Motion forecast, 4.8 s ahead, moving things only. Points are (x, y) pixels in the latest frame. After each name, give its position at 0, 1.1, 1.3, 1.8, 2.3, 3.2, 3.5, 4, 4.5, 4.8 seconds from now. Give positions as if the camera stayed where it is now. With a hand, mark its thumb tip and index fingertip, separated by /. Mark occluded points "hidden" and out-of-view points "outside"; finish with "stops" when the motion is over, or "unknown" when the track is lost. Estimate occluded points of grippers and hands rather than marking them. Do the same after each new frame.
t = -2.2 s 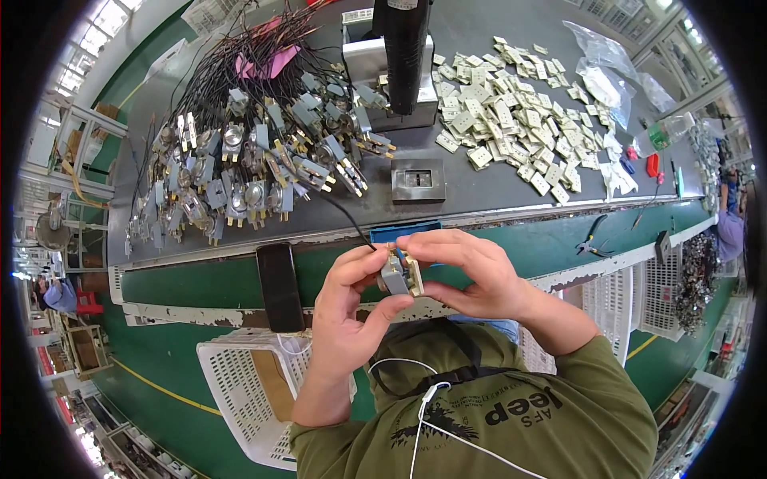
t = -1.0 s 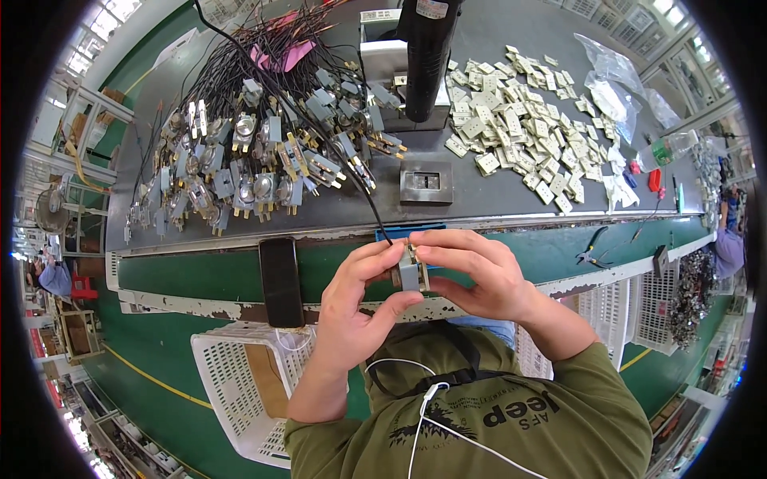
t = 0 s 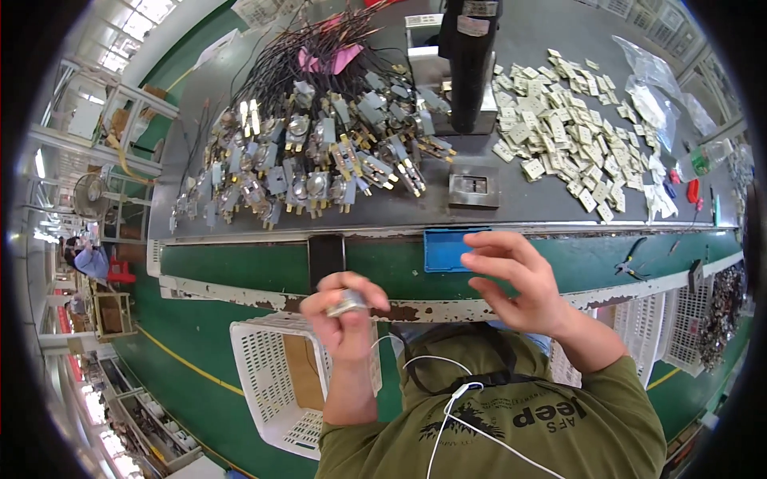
grey thermostat with black wire: hidden hidden hidden hidden (211, 291) (422, 284) (434, 265) (437, 270) (448, 276) (452, 276)
cream plastic cover plate: hidden hidden hidden hidden hidden (516, 233) (460, 258) (470, 268) (471, 275) (470, 281)
left hand: (354, 319)/(333, 287) (278, 352)/(277, 352) (227, 297)/(209, 296) (250, 175)/(234, 156) (203, 287)/(198, 263) (426, 300)/(413, 240) (443, 282)/(428, 229) (449, 290)/(424, 244) (460, 307)/(436, 257) (459, 308)/(439, 259)
right hand: (477, 282)/(465, 262) (507, 256)/(498, 238) (513, 256)/(507, 236) (505, 257)/(498, 240) (518, 252)/(513, 235) (530, 229)/(519, 206) (471, 279)/(459, 241) (468, 284)/(454, 245) (472, 289)/(467, 250) (472, 290)/(468, 259)

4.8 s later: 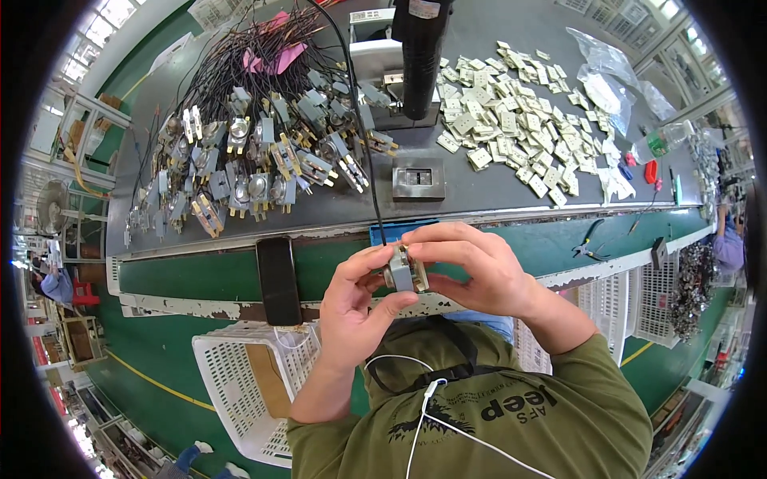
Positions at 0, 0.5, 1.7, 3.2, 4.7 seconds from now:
grey thermostat with black wire: (400, 271) (405, 270) (311, 312) hidden hidden
cream plastic cover plate: (419, 274) (419, 273) (300, 308) hidden hidden
grey thermostat with black wire: (283, 192) (283, 192) (283, 192) hidden (365, 272)
left hand: (412, 303)/(385, 254) (417, 300)/(393, 251) (286, 327)/(305, 285) (307, 165)/(277, 143) (379, 285)/(337, 219)
right hand: (423, 283)/(413, 251) (427, 279)/(413, 259) (409, 295)/(386, 277) (442, 272)/(428, 255) (464, 227)/(461, 221)

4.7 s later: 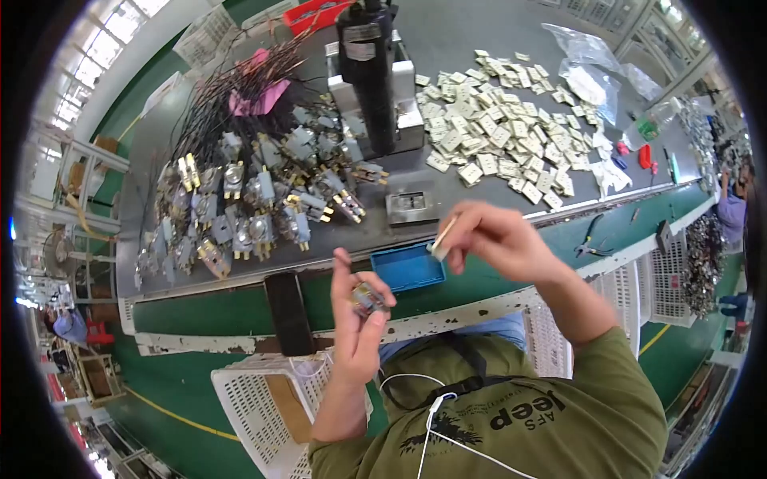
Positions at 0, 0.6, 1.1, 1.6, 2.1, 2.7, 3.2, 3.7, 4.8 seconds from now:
grey thermostat with black wire: (368, 299) (389, 304) (389, 298) (401, 296) (406, 293) (398, 297) (352, 308) (349, 315) (407, 306)
cream plastic cover plate: (442, 238) (414, 281) (417, 280) (413, 293) (419, 294) (408, 298) (344, 315) (347, 323) (411, 314)
left hand: (381, 311)/(334, 253) (414, 325)/(381, 275) (416, 325)/(374, 288) (423, 321)/(385, 280) (428, 321)/(390, 276) (424, 321)/(389, 274) (339, 321)/(342, 289) (353, 334)/(343, 308) (407, 325)/(394, 293)
right hand: (457, 247)/(453, 242) (412, 307)/(389, 254) (418, 303)/(395, 256) (423, 303)/(401, 275) (427, 298)/(405, 276) (424, 303)/(395, 285) (419, 310)/(396, 290) (405, 322)/(380, 292) (425, 314)/(408, 283)

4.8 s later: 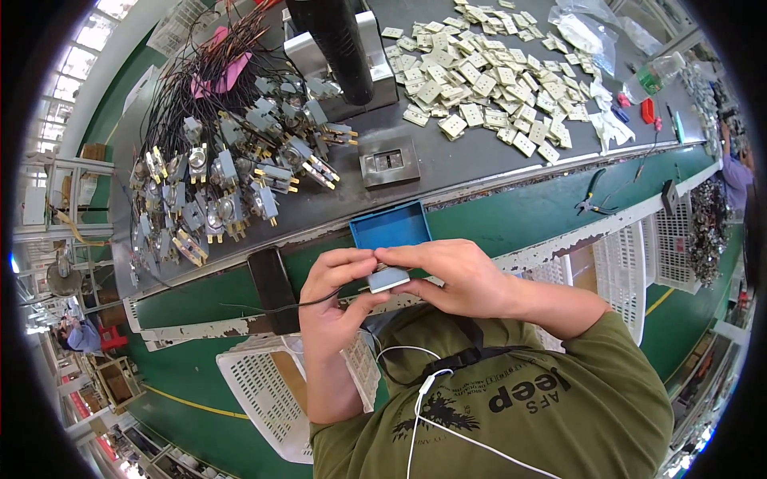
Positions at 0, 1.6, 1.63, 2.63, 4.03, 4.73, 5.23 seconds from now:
grey thermostat with black wire: (387, 277) (391, 262) (391, 262) (202, 347) hidden hidden hidden
cream plastic cover plate: (391, 286) (398, 266) (397, 266) (207, 342) hidden hidden hidden
grey thermostat with black wire: hidden hidden hidden hidden (295, 301) (439, 352) (355, 264)
cream plastic cover plate: hidden hidden hidden hidden hidden (489, 93) (429, 212)
left hand: (389, 298)/(370, 265) (379, 286)/(374, 248) (379, 286)/(375, 247) (220, 351)/(203, 343) (289, 300)/(277, 243) (453, 367)/(380, 282) (375, 281)/(314, 224)
right hand: (408, 285)/(383, 253) (394, 289)/(381, 238) (393, 289)/(381, 239) (443, 228)/(469, 233) (487, 136)/(486, 119) (488, 110)/(479, 72) (448, 242)/(427, 153)

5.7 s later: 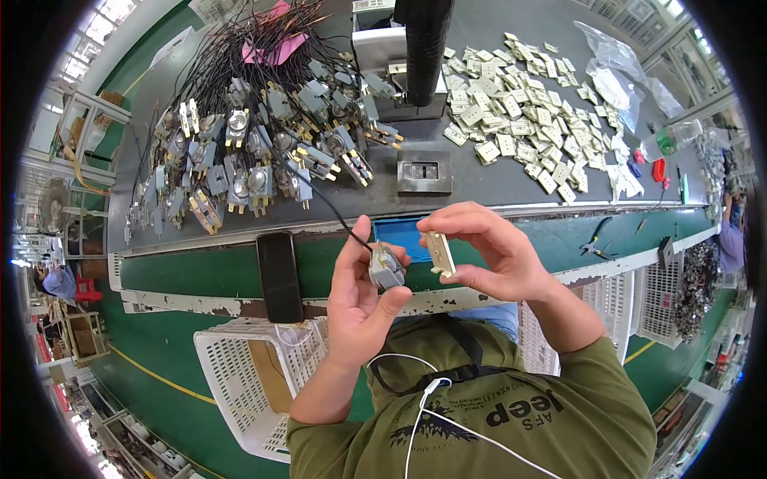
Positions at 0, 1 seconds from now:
grey thermostat with black wire: (385, 269) (408, 269)
cream plastic cover plate: (440, 253) (425, 270)
left hand: (409, 291)/(352, 220) (428, 302)/(390, 252)
right hand: (446, 284)/(432, 228) (435, 286)/(419, 252)

